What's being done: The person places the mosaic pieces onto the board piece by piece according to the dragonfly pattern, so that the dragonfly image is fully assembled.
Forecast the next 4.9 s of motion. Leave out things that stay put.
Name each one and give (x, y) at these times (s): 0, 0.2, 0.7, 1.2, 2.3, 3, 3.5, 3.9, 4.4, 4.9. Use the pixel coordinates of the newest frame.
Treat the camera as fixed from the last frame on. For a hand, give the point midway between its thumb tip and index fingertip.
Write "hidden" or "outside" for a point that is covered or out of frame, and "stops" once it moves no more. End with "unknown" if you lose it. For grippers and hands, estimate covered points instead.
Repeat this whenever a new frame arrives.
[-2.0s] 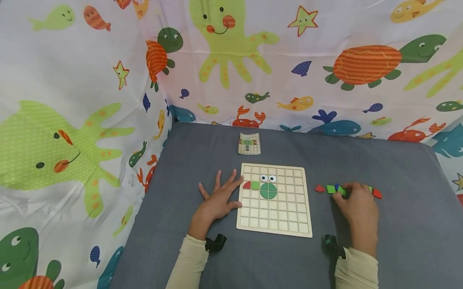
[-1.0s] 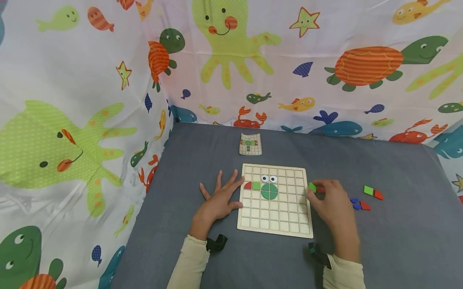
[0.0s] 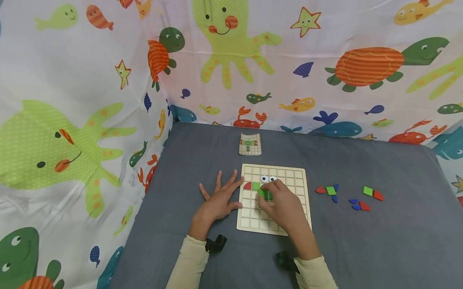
right hand: (262, 193) (258, 194) (256, 194) (256, 194) (256, 196) (270, 192) (294, 189) (317, 188) (359, 197) (364, 200)

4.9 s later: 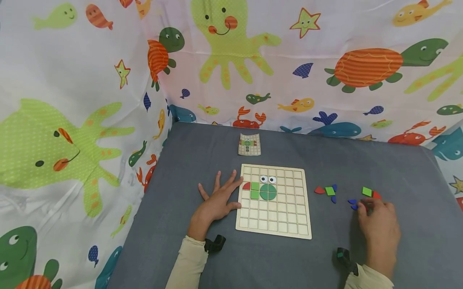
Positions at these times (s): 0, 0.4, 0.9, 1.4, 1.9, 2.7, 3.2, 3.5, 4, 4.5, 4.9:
red quarter-circle tile: (363, 207) (361, 206) (364, 207) (362, 209) (338, 193) (263, 188) (246, 193) stops
right hand: (362, 201) (363, 204) (363, 205) (360, 206) (337, 192) (263, 189) (246, 193) (245, 194) (245, 195) stops

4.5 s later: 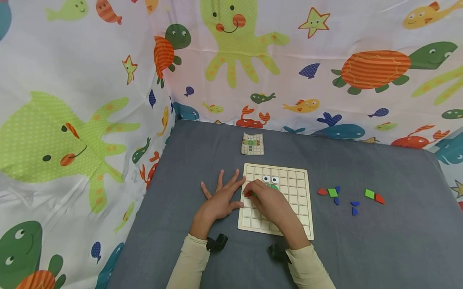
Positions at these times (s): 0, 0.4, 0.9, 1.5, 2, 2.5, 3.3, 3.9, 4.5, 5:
light green square tile: (370, 193) (370, 193) (370, 193) (370, 193) (370, 193) (370, 194) (369, 194) (354, 190) (308, 182) (287, 188)
right hand: (248, 195) (251, 196) (268, 191) (301, 186) (337, 184) (365, 188) (370, 192) (353, 188) (308, 180) (286, 187)

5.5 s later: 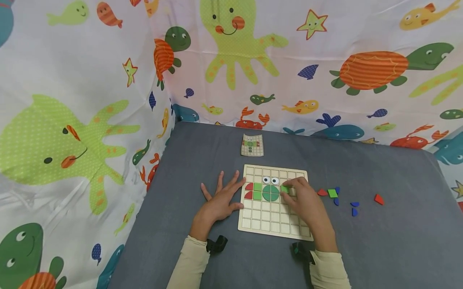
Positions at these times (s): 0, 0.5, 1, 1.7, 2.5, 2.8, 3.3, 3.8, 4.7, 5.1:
red quarter-circle tile: (322, 193) (322, 193) (322, 193) (322, 192) (322, 191) (321, 190) (312, 188) (295, 190) stops
right hand: (283, 189) (282, 190) (283, 191) (310, 185) (319, 189) (317, 187) (310, 186) (294, 188) (291, 190) (291, 190)

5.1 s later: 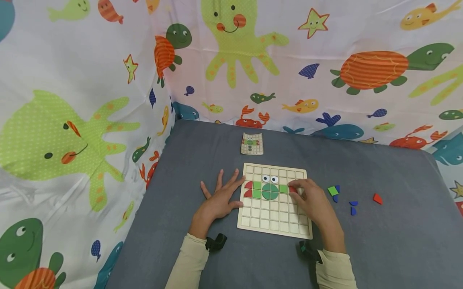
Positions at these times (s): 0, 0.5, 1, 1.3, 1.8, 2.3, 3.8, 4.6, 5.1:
light green square tile: (333, 191) (333, 191) (333, 191) (333, 191) (333, 191) (333, 191) (331, 189) (323, 189) (314, 188)
right hand: (290, 189) (290, 190) (290, 189) (290, 190) (290, 188) (295, 185) (333, 190) (322, 187) (313, 185)

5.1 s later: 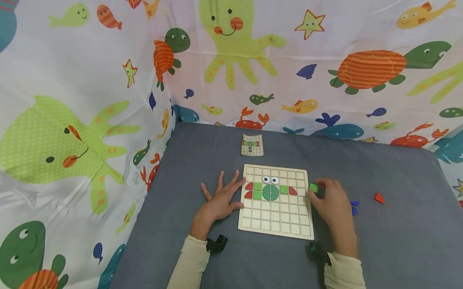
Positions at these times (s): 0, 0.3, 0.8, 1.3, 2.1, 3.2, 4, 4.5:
light green square tile: (314, 188) (302, 190) (287, 198) stops
right hand: (313, 186) (302, 187) (288, 195) (285, 197) (284, 197) (284, 199) (308, 188) (355, 186)

